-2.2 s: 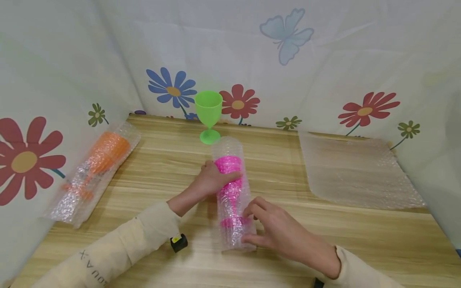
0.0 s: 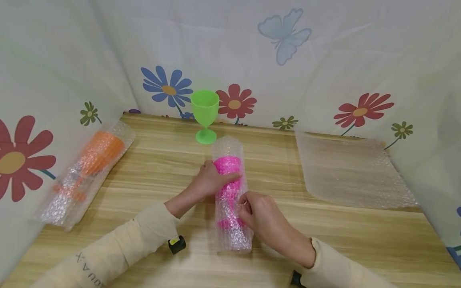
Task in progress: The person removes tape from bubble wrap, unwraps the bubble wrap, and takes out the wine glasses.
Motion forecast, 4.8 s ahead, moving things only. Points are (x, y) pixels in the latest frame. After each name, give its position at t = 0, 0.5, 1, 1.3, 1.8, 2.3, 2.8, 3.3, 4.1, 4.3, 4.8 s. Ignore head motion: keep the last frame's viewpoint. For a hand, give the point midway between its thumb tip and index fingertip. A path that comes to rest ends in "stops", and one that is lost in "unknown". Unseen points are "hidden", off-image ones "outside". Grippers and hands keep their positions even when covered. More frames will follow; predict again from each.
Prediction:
right hand: (236, 206) (235, 204) (235, 197) (235, 195) (236, 196) (239, 195) (233, 195) (236, 193) (230, 191) stops

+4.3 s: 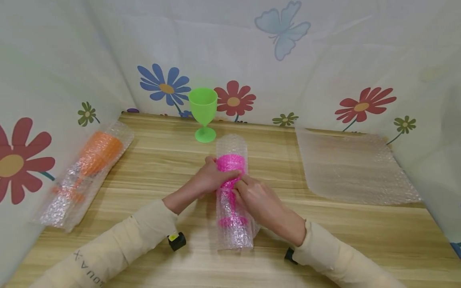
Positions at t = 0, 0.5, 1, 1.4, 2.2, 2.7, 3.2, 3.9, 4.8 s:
right hand: (230, 189) (231, 188) (227, 187) (231, 188) (227, 186) (222, 188) (223, 186) (230, 184) (250, 176)

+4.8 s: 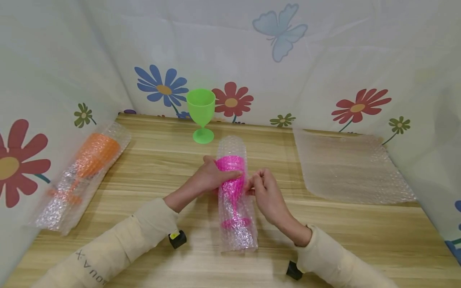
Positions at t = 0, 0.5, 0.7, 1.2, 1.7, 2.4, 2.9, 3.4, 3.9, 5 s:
right hand: (248, 177) (238, 182) (238, 187) (244, 186) (245, 180) (244, 181) (244, 176) (244, 174) (243, 171) (242, 169)

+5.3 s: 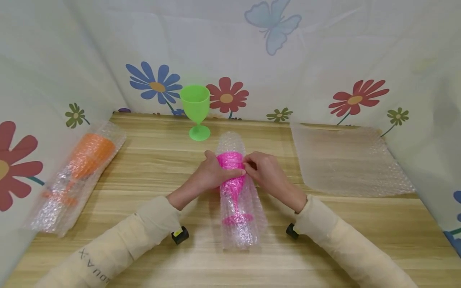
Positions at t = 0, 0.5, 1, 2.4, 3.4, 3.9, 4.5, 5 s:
right hand: (238, 165) (237, 164) (232, 163) (228, 162) (238, 157) (237, 156) (238, 158) (247, 153)

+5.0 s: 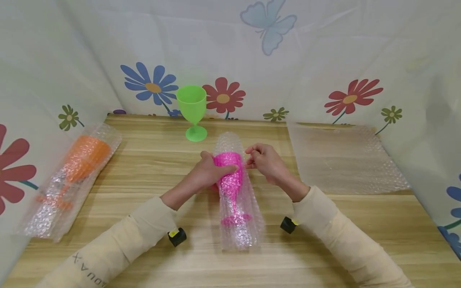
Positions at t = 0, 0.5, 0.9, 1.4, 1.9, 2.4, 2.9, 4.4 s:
right hand: (244, 153) (241, 154) (239, 161) (237, 160) (233, 163) (233, 161) (248, 157) (242, 155)

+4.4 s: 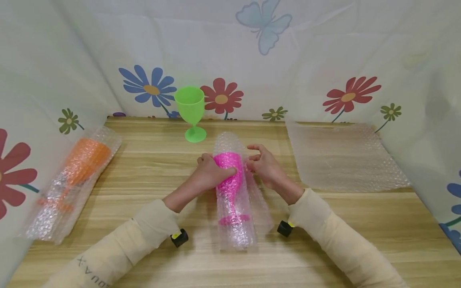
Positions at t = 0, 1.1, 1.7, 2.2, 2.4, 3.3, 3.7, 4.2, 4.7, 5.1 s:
pink wine glass in bubble wrap: (233, 191) (226, 192) (224, 192) (222, 192) (219, 193) (214, 193) (212, 194) (211, 193) stops
left hand: (218, 164) (229, 165) (228, 167) (223, 166) (219, 167) (221, 167) (221, 169) (219, 170) (217, 169) (215, 169)
right hand: (241, 155) (232, 163) (237, 163) (230, 163) (230, 165) (242, 172) (242, 178) (245, 177) (230, 180) (228, 186)

